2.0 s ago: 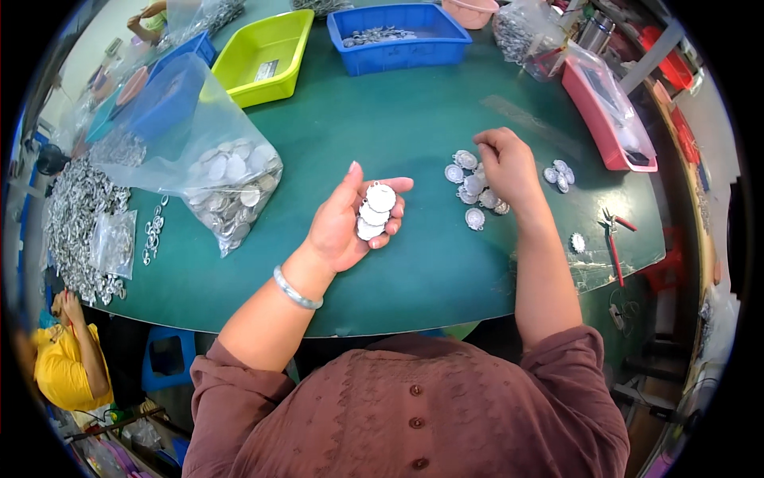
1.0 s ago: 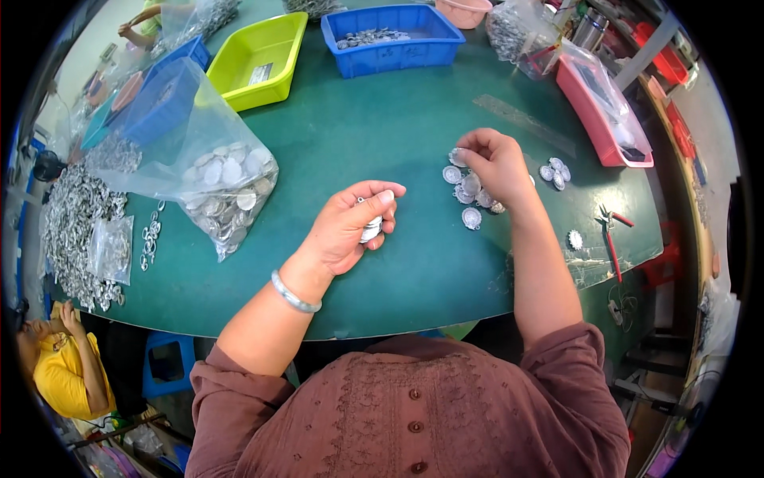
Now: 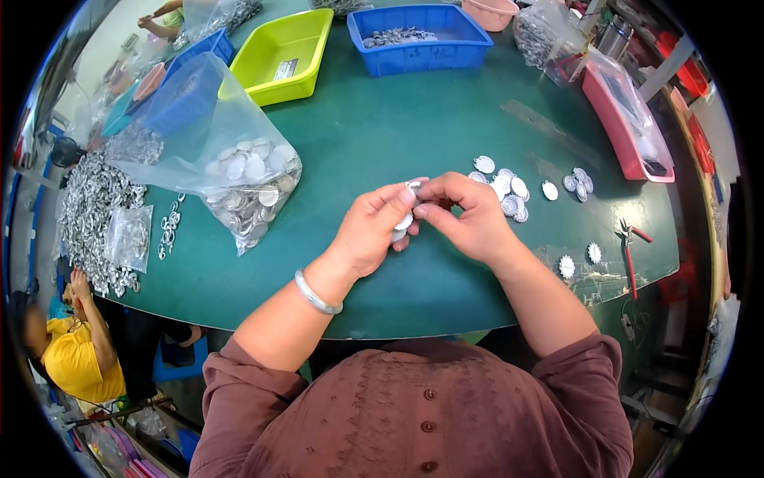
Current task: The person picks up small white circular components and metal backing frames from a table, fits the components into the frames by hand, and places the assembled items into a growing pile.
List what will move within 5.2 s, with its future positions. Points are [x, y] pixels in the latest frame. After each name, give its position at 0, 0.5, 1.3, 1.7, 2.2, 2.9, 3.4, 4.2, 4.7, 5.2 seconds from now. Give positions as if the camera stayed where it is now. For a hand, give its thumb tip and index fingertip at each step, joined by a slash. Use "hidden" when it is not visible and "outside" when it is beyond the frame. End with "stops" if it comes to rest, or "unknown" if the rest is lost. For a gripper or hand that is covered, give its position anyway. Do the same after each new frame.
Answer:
round silver pendant: hidden [484, 163] [474, 164] [438, 185] [433, 183] [414, 186] [403, 192] hidden hidden hidden
round silver pendant: [476, 178] [476, 178] [476, 178] [476, 178] [476, 178] [476, 178] [472, 186] [426, 203] [429, 185] [411, 189]
left hand: [406, 185]/[425, 189] [384, 170]/[433, 193] [390, 178]/[412, 197] [416, 197]/[418, 194] [418, 197]/[420, 194] [397, 184]/[422, 189] [378, 168]/[417, 191] [416, 204]/[418, 202] [413, 199]/[417, 191] [396, 182]/[419, 186]
right hand: [427, 205]/[424, 195] [487, 170]/[485, 150] [485, 164]/[479, 147] [451, 182]/[446, 163] [447, 184]/[444, 165] [487, 169]/[484, 155] [478, 188]/[480, 177] [442, 191]/[434, 172] [442, 194]/[440, 192] [437, 199]/[433, 191]

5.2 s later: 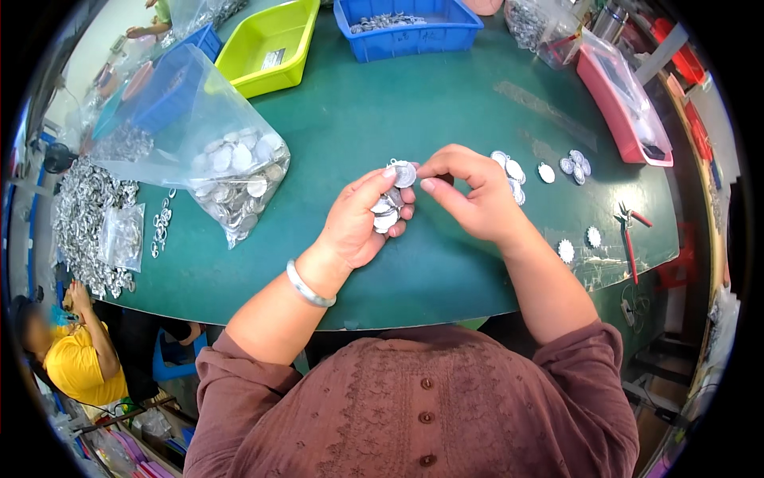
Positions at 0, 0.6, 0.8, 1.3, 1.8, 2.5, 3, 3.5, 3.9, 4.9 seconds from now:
handful of round silver pendants: [387, 209] [384, 202] [393, 221] [423, 284] hidden hidden hidden hidden hidden hidden
round silver pendant: [402, 174] [401, 171] [414, 188] hidden hidden hidden hidden hidden hidden hidden
round silver pendant: hidden hidden hidden hidden hidden hidden hidden [414, 202] [415, 175] [395, 166]
left hand: [386, 168]/[411, 171] [366, 150]/[413, 166] [376, 164]/[424, 183] [419, 229]/[440, 257] [171, 64]/[169, 68] [316, 222]/[319, 203] [363, 212]/[368, 198] [369, 215]/[374, 201] [399, 169]/[405, 163] [378, 166]/[396, 153]
right hand: [429, 184]/[425, 175] [465, 150]/[461, 142] [479, 204]/[471, 188] [474, 303]/[466, 291] [477, 271]/[471, 261] [454, 195]/[467, 152] [436, 217]/[415, 193] [421, 209]/[423, 201] [433, 171]/[427, 166] [438, 177]/[431, 167]

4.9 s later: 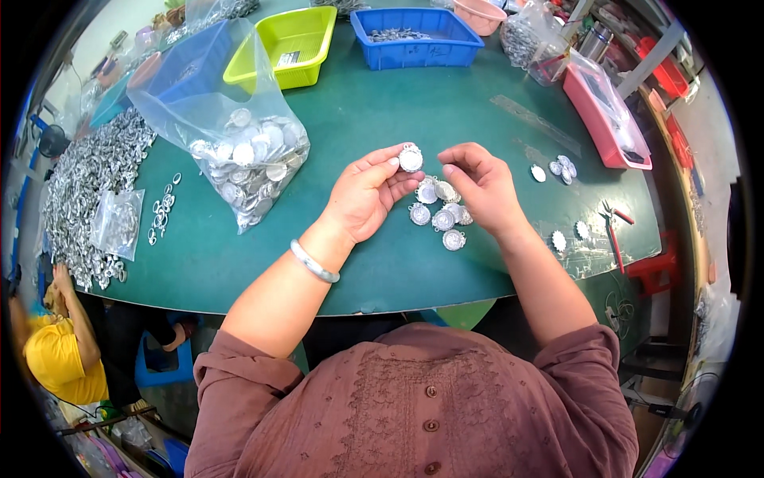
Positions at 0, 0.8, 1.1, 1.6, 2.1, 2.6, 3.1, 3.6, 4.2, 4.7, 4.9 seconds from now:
round silver pendant: [409, 159] [392, 176] [400, 192] [400, 188] [399, 190] [403, 209] [403, 195] [403, 197] hidden hidden hidden
round silver pendant: [427, 191] [426, 184] [424, 172] [411, 174] [413, 179] hidden hidden hidden hidden hidden hidden
round silver pendant: hidden hidden [442, 196] [442, 196] [436, 192] [434, 193] [428, 175] [412, 184] [383, 181] hidden hidden
left hand: [395, 158]/[410, 148] [396, 166]/[402, 160] [407, 173]/[413, 170] [398, 159]/[419, 164] [392, 153]/[423, 166] [422, 187]/[424, 187] [412, 170]/[424, 174] [386, 146]/[430, 171] [386, 155]/[405, 158] [412, 176]/[414, 174] [409, 170]/[411, 172]
right hand: [447, 170]/[441, 162] [434, 189]/[434, 182] [438, 167]/[435, 165] [442, 168]/[431, 161] [452, 195]/[443, 188] [439, 173]/[433, 179] [438, 182]/[434, 180] [454, 174]/[450, 166] [439, 184]/[437, 167] [428, 181]/[427, 168] [432, 171]/[429, 156]

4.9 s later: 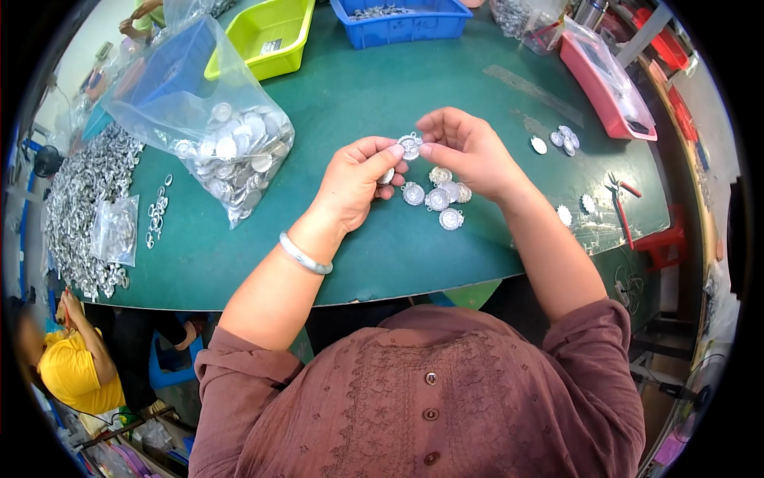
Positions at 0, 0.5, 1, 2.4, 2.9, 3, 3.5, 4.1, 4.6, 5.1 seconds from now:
round silver pendant: [408, 147] [409, 140] [398, 154] [400, 155] [385, 146] [386, 146] hidden hidden hidden hidden
round silver pendant: [441, 176] [441, 176] [441, 176] [439, 140] [409, 155] [410, 152] [402, 153] [394, 150] [391, 148] [395, 160]
round silver pendant: hidden hidden hidden hidden hidden hidden hidden [417, 139] [420, 134] [398, 139]
left hand: [399, 149]/[402, 151] [388, 136]/[407, 142] [367, 122]/[413, 143] [403, 162]/[406, 134] [405, 163]/[401, 135] [406, 164]/[401, 137] [402, 161]/[401, 141] [392, 154]/[393, 139] [393, 155]/[395, 137] [395, 154]/[401, 147]
right hand: [423, 148]/[419, 132] [423, 152]/[425, 147] [456, 154]/[446, 145] [445, 140]/[427, 131] [414, 153]/[413, 151] [415, 153]/[415, 150] [420, 153]/[411, 145] [425, 142]/[419, 121] [425, 140]/[425, 119] [412, 154]/[407, 142]

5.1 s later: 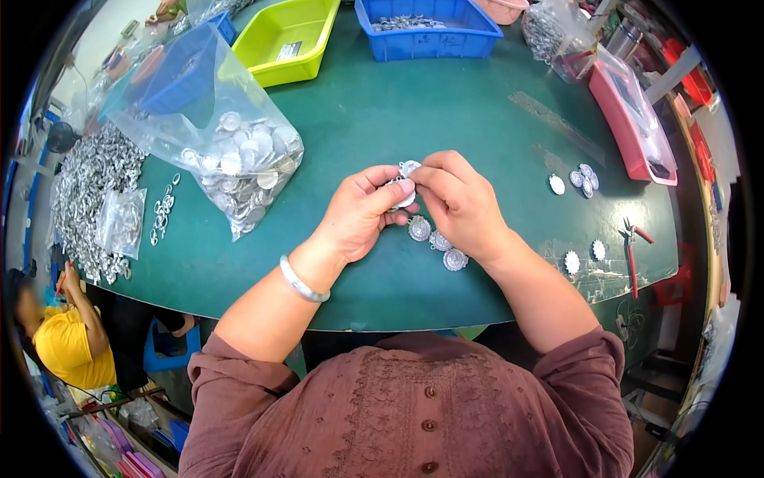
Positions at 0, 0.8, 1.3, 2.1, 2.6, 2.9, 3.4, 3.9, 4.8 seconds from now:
round silver pendant: [409, 170] [419, 172] [421, 168] [399, 174] [383, 190] hidden hidden hidden hidden
round silver pendant: [419, 228] [419, 228] [419, 228] [419, 228] [418, 230] [421, 207] [426, 182] [409, 177] [387, 204]
left hand: [406, 185]/[413, 176] [398, 181]/[412, 172] [392, 184]/[404, 172] [381, 158]/[414, 164] [386, 167]/[396, 164] [393, 173]/[400, 171] [409, 184]/[412, 187] [391, 164]/[417, 172] [398, 181]/[410, 174]
right hand: [423, 187]/[419, 175] [434, 174]/[428, 170] [439, 169]/[430, 166] [436, 177]/[428, 169] [432, 239]/[429, 217] [426, 211]/[434, 202] [432, 185]/[441, 179] [439, 177]/[435, 170] [455, 239]/[450, 226]

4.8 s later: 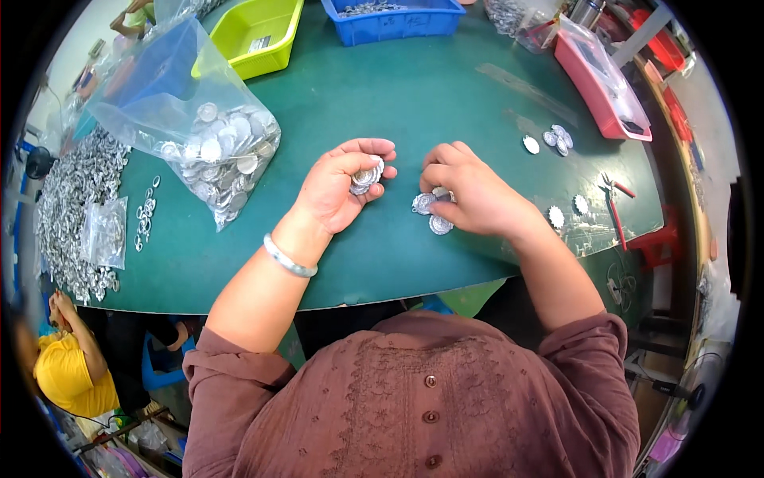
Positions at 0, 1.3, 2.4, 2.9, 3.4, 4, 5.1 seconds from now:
round silver pendant: [424, 203] [394, 172] hidden hidden hidden hidden hidden
round silver pendant: hidden hidden [438, 194] [431, 165] [419, 172] [422, 174] [538, 134]
left hand: [376, 152]/[387, 145] [375, 134]/[412, 146] [397, 179]/[406, 154] [411, 170]/[418, 174] [410, 177]/[419, 178] [411, 185]/[421, 178] [405, 172]/[411, 169]
right hand: [438, 204]/[432, 191] [408, 192]/[406, 183] [454, 202]/[449, 188] [445, 182]/[444, 173] [441, 177]/[436, 162] [439, 177]/[435, 177] [457, 197]/[455, 183]

